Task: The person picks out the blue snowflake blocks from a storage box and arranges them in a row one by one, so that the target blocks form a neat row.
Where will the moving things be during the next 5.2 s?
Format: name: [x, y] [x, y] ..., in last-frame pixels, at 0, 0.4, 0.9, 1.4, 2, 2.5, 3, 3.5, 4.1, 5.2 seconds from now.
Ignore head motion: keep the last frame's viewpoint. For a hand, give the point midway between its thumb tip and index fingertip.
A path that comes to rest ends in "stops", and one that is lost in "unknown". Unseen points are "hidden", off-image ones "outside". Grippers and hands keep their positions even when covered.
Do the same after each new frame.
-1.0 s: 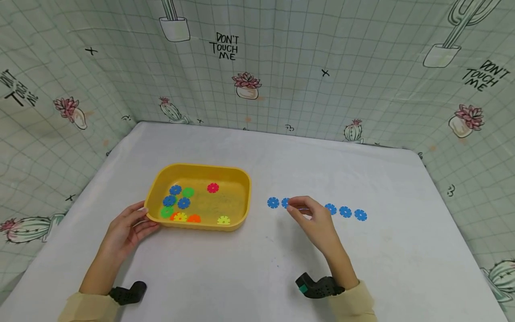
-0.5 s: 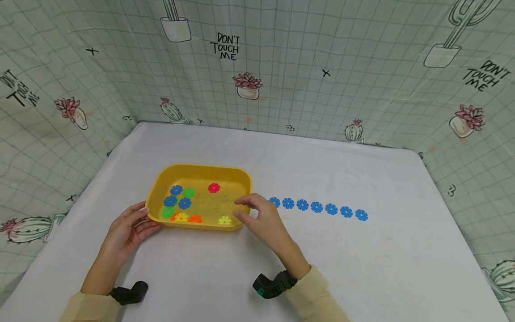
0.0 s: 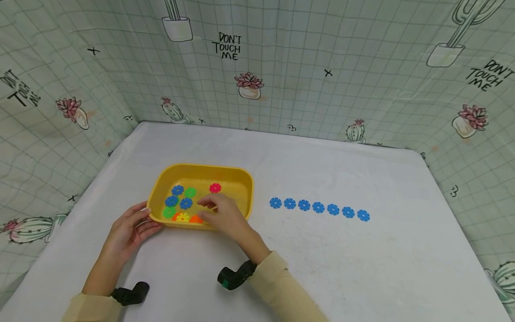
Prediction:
blue snowflake block: [186, 204] [186, 204] [186, 204] [186, 204] [185, 203] [187, 204] [188, 204] [190, 206] [214, 198] [300, 198]
right hand: [202, 207] [187, 204] [185, 202] [188, 202] [188, 203] [191, 203] [192, 204] [196, 204] [222, 198] [307, 199]

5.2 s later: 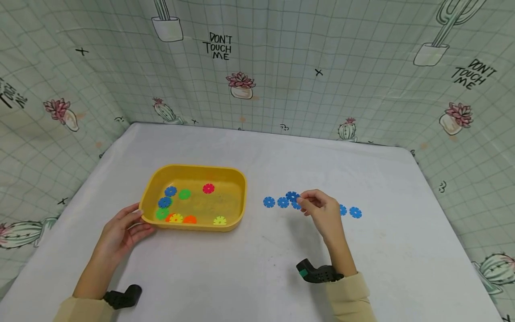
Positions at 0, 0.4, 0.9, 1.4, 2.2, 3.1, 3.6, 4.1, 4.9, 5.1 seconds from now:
blue snowflake block: [292, 196] [321, 197] [360, 205] [373, 211] [371, 214] stops
right hand: [300, 197] [329, 197] [365, 206] [377, 213] [375, 216] [373, 219] [373, 219] [376, 212] [304, 193] [280, 195]

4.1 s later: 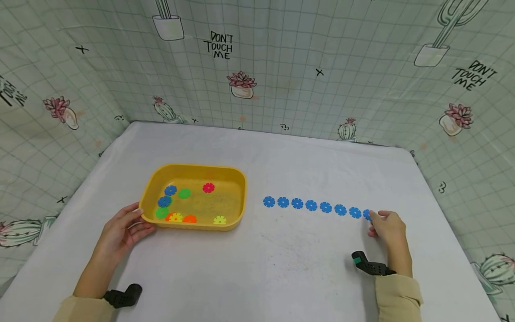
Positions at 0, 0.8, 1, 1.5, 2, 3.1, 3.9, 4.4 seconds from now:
right hand: [376, 212] [304, 193] [280, 195] [236, 197] [205, 198] [173, 200] stops

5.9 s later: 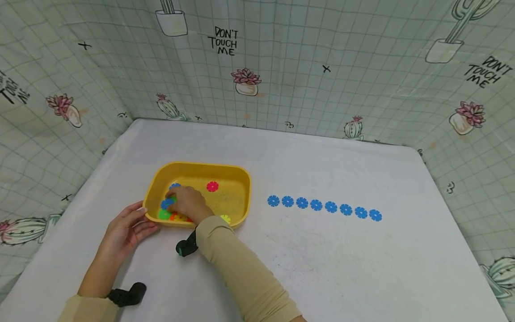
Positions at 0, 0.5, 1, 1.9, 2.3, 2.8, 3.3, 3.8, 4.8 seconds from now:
blue snowflake block: [167, 204] [169, 203] [175, 203] [223, 203] [262, 202] [302, 201] [344, 208] [379, 218] [393, 218]
right hand: [171, 202] [173, 203] [183, 202] [232, 201] [269, 201] [309, 200] [349, 207] [384, 219] [397, 222]

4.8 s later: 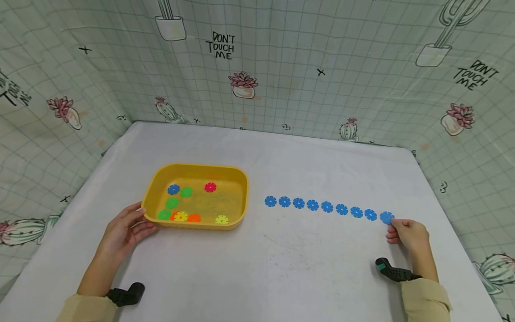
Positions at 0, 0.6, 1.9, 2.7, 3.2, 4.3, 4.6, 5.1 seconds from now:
right hand: [392, 221] [389, 223] [387, 221] [353, 206] [301, 198] [198, 199] [184, 198] [175, 195]

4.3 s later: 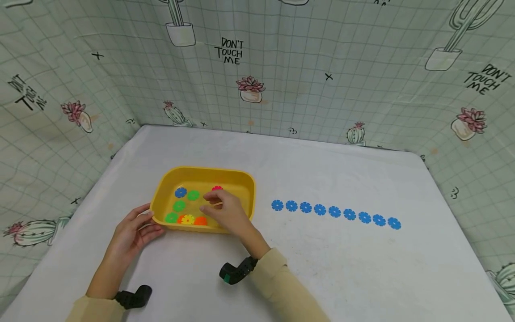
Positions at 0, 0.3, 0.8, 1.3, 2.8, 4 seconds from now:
blue snowflake block: [180, 192] [180, 192] [180, 192] [181, 193] [177, 203] [185, 209]
right hand: [206, 202] [192, 201] [182, 198] [185, 193] [182, 202] [193, 208]

